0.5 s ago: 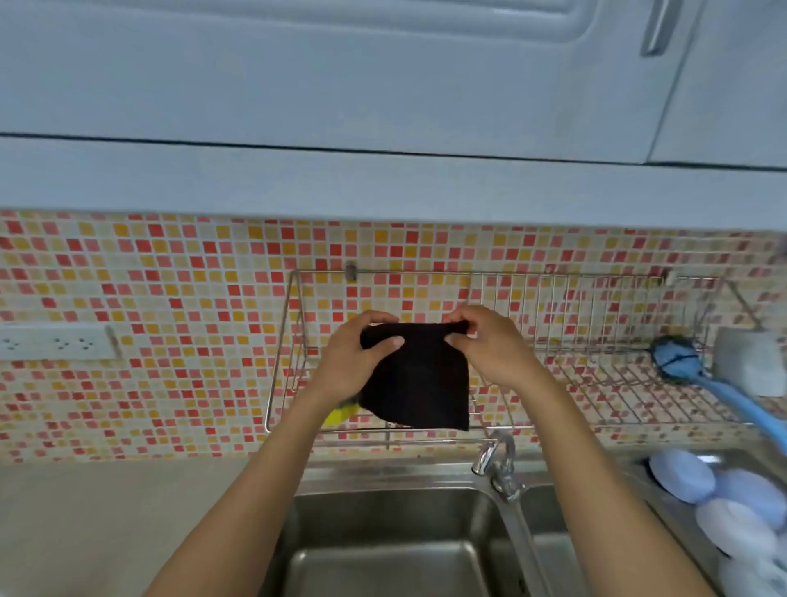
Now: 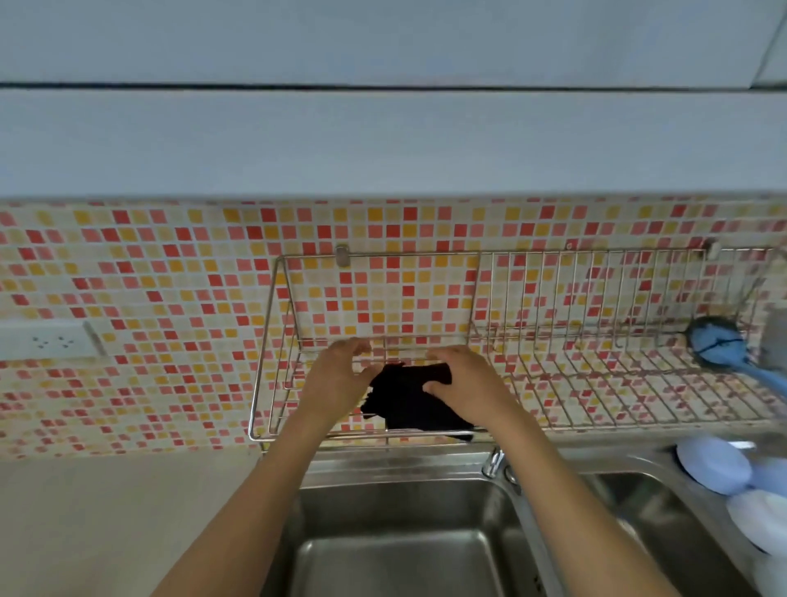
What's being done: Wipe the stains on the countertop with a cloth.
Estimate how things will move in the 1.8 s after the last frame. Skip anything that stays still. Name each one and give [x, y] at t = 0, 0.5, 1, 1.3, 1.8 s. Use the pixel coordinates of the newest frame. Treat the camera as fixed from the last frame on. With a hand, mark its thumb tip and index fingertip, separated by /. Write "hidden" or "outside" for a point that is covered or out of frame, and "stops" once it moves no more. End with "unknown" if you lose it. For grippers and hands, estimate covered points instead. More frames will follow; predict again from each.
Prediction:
yellow and green sponge: [331, 395] [332, 375] [333, 383] [333, 391] [333, 391]
left hand: [379, 362]/[370, 344] [352, 373]/[334, 363] [351, 372]/[326, 352] [345, 415]/[327, 379] [319, 451]/[297, 386]
right hand: [424, 380]/[423, 347] [397, 418]/[394, 400] [401, 399]/[403, 414] [419, 398]/[429, 433] [404, 444]/[422, 401]

